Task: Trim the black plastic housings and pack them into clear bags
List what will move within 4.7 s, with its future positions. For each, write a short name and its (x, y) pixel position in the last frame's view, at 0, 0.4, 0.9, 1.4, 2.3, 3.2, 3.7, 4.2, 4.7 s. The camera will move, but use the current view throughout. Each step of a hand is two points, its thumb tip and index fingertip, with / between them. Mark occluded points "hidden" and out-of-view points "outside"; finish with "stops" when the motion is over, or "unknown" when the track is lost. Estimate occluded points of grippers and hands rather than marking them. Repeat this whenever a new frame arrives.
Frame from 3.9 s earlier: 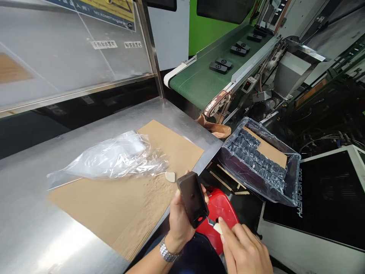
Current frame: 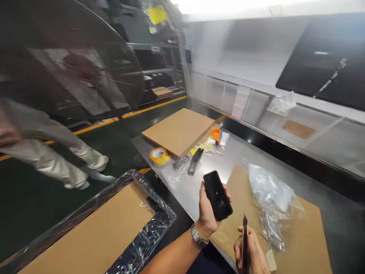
black plastic housing: (218, 196) (225, 196) (241, 204) (240, 201) (239, 200) (237, 203) (219, 200) (205, 203) (198, 206)
cream utility knife: hidden (239, 244) (252, 249) (249, 244) (247, 243) (242, 249) (235, 243) (221, 240) (214, 242)
left hand: (207, 181)/(224, 186) (216, 182)/(231, 189) (230, 187)/(248, 196) (230, 185)/(246, 193) (229, 184)/(245, 192) (227, 189)/(242, 196) (207, 190)/(220, 186) (191, 197)/(199, 183) (184, 203)/(191, 186)

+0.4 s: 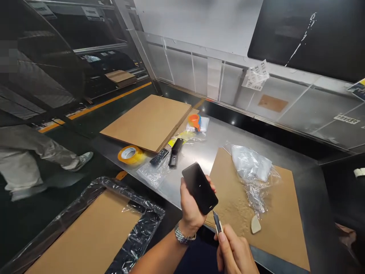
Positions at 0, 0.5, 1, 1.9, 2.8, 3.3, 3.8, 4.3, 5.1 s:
black plastic housing: (200, 188) (220, 190) (219, 186) (217, 186) (215, 191) (195, 192) (177, 201) (168, 207) (159, 207)
cream utility knife: (220, 229) (233, 229) (231, 225) (228, 225) (224, 232) (216, 229) (201, 232) (194, 236) (188, 233)
left hand: (187, 175)/(206, 178) (207, 175)/(226, 180) (206, 173)/(224, 177) (205, 173)/(223, 176) (203, 178)/(220, 181) (179, 185)/(194, 177) (159, 199)/(168, 180) (148, 209)/(157, 187) (136, 207)/(154, 188)
right hand: (219, 232)/(213, 245) (234, 230)/(226, 245) (231, 225)/(223, 240) (228, 224)/(220, 238) (223, 230)/(216, 244) (219, 238)/(216, 224) (208, 240)/(203, 222) (205, 246)/(198, 228) (200, 242)/(192, 226)

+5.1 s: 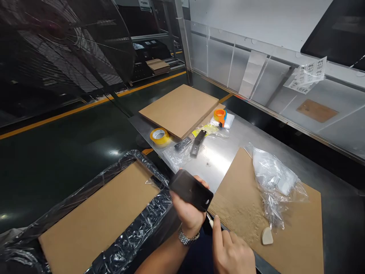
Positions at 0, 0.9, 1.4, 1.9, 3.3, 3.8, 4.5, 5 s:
black plastic housing: (191, 190) (146, 192) (130, 197) (146, 191) (237, 186) (322, 247) outside outside
cream utility knife: (212, 223) (175, 212) (155, 230) (184, 196) (252, 219) outside outside outside
left hand: (174, 185)/(188, 172) (130, 185)/(148, 181) (100, 197)/(135, 184) (125, 184)/(149, 177) (240, 178)/(239, 176) (317, 229)/(344, 259) outside outside
right hand: (223, 236)/(215, 218) (164, 212)/(165, 221) (151, 220)/(149, 223) (166, 203)/(172, 193) (249, 202)/(242, 198) outside outside outside

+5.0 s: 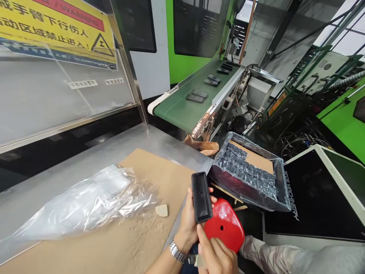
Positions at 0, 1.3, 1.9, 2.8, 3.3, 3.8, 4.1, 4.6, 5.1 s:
black plastic housing: (202, 197) (203, 188) (212, 195) (225, 195) (223, 198) (219, 197) (216, 197) (210, 199) (188, 202)
cream utility knife: (197, 260) (225, 209) (222, 188) (237, 185) (237, 186) (234, 184) (230, 185) (224, 187) (202, 185)
left hand: (194, 187)/(211, 190) (200, 181)/(210, 182) (206, 197)/(211, 187) (221, 205)/(224, 191) (219, 207)/(223, 194) (214, 205)/(217, 194) (211, 202)/(213, 195) (204, 200)/(206, 198) (188, 201)/(191, 192)
right hand: (204, 247)/(200, 223) (221, 209)/(217, 212) (218, 176)/(213, 177) (231, 177)/(228, 176) (229, 180)/(227, 178) (225, 180)/(224, 176) (221, 182)/(220, 177) (214, 183)/(215, 176) (194, 184)/(192, 181)

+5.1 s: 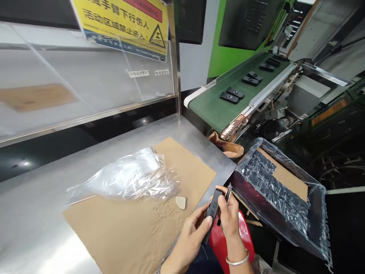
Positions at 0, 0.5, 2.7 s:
black plastic housing: (212, 215) (112, 232) (185, 162)
cream utility knife: (227, 199) (165, 209) (152, 217)
left hand: (214, 217)/(216, 204) (130, 234)/(139, 223) (151, 175)/(152, 174)
right hand: (220, 196)/(216, 189) (163, 212)/(161, 207) (199, 178)/(202, 175)

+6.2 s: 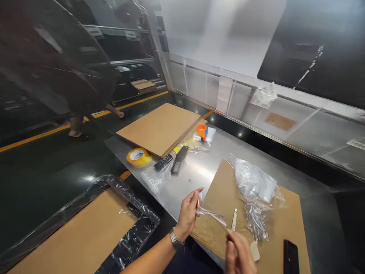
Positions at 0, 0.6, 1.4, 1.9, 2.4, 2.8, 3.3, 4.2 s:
black plastic housing: (291, 258) (291, 258) outside hidden hidden hidden hidden hidden
small clear plastic bag: (212, 216) (234, 227) (268, 254) outside outside hidden hidden hidden
left hand: (199, 192)/(204, 189) (227, 219)/(227, 202) outside unknown

